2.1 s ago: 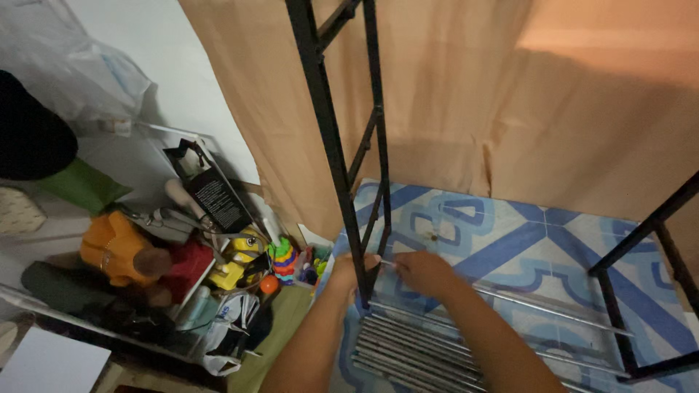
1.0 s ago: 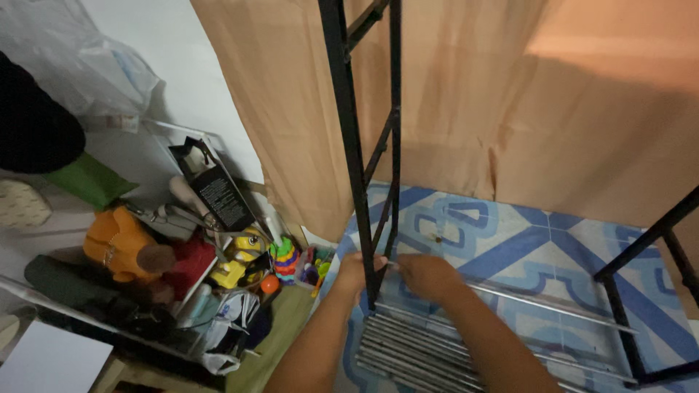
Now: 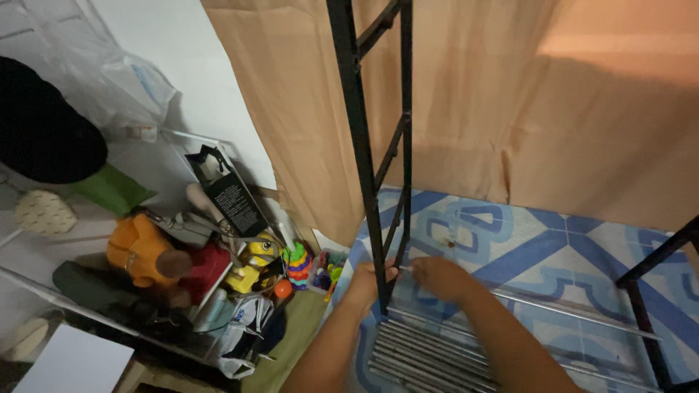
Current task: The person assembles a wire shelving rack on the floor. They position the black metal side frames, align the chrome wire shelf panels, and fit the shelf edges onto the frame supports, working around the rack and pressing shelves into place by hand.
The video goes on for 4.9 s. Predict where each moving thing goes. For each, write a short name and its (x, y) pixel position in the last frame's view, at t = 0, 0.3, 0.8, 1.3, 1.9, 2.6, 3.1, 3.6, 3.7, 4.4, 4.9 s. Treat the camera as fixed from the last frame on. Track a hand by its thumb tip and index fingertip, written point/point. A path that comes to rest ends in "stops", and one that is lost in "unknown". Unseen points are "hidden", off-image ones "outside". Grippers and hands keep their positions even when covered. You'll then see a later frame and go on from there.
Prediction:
chrome metal rod: (529, 302) (532, 302) (531, 301) (529, 302) (522, 296) (518, 295) (517, 298) (507, 292) (505, 291) (496, 290) (492, 290)
black ladder-like side frame: (677, 246) (677, 246) (677, 246) (677, 246) (677, 246) (677, 246) (677, 246) (677, 246) (677, 246) outside outside
left hand: (404, 261)/(404, 253) (407, 262)/(407, 253) (407, 262)/(407, 254) (408, 263)/(407, 260) (411, 254)/(409, 251) (416, 307)/(419, 295) (584, 343)/(593, 332) (641, 331)/(649, 324) (643, 328)/(648, 321) (624, 318)/(641, 321) (615, 325)/(624, 325)
right hand: (407, 269)/(415, 275) (417, 275)/(419, 271) (408, 270)/(416, 276) (417, 279)/(417, 273) (405, 269)/(412, 266) (448, 290)/(453, 266) (585, 340)/(585, 310) (685, 386)/(682, 375) (690, 374)/(688, 361) (626, 333)/(614, 316) (627, 333)/(619, 309)

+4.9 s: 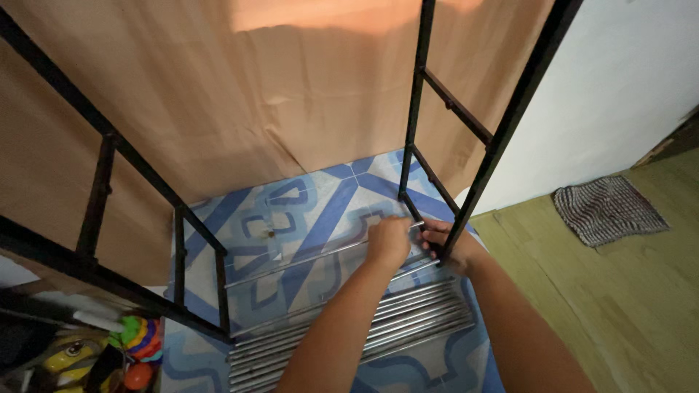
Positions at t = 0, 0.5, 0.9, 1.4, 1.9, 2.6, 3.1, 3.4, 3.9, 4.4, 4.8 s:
black ladder-like side frame: (457, 107) (456, 106) (462, 110) (466, 112) (461, 111) (465, 113) (476, 114) (455, 115) (464, 112) (470, 108) (469, 109)
right hand: (416, 230)/(407, 215) (416, 230)/(407, 219) (421, 220)/(416, 228) (422, 220)/(414, 229) (426, 215)/(414, 216) (418, 217)/(413, 215) (417, 217)/(409, 222) (421, 217)/(412, 220) (416, 217)/(412, 223) (423, 211)/(419, 205) (418, 218)/(411, 209)

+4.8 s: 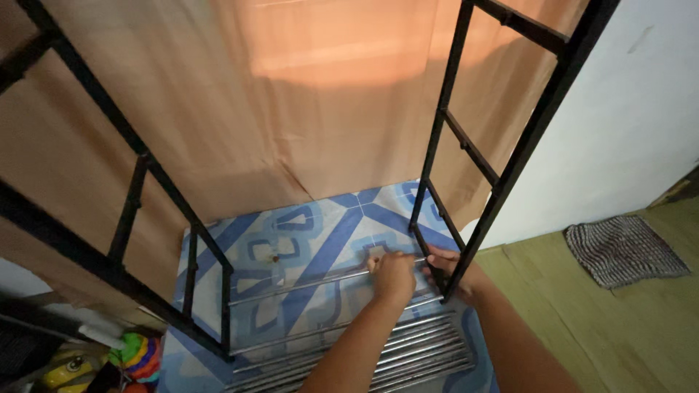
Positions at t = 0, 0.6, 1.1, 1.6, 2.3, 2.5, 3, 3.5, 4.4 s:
black ladder-like side frame: (471, 148) (460, 149) (465, 150) (465, 150) (473, 148) (479, 146) (473, 150) (477, 147) (447, 191)
left hand: (409, 262)/(416, 262) (415, 260)/(415, 257) (412, 259)/(416, 260) (415, 258)/(416, 262) (412, 262)/(417, 261) (413, 263)/(418, 262) (413, 262)/(418, 262) (412, 262)/(416, 261) (408, 317)/(409, 303)
right hand: (421, 251)/(414, 241) (425, 247)/(421, 240) (415, 250)/(410, 252) (416, 248)/(413, 254) (424, 249)/(415, 248) (420, 247)/(412, 253) (420, 245)/(413, 245) (420, 245)/(412, 242) (446, 295)/(444, 286)

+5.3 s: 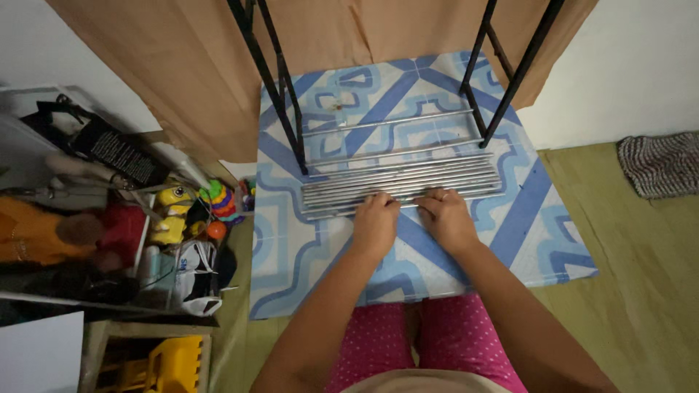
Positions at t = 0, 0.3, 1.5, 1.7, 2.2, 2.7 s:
chrome metal rod: (404, 204) (406, 206) (408, 141) (391, 139) (410, 126) (405, 131)
black ladder-like side frame: (273, 63) (273, 63) (273, 63) (273, 63) (253, 74) (250, 86)
left hand: (397, 207)/(404, 201) (382, 204)/(385, 203) (259, 146)/(262, 146) (274, 131)/(278, 129) (296, 129)/(299, 129) (305, 128)/(303, 128)
right hand: (412, 203)/(405, 191) (416, 200)/(409, 192) (381, 139)/(379, 142) (366, 133)/(360, 129) (375, 127)/(363, 121) (368, 141)/(357, 134)

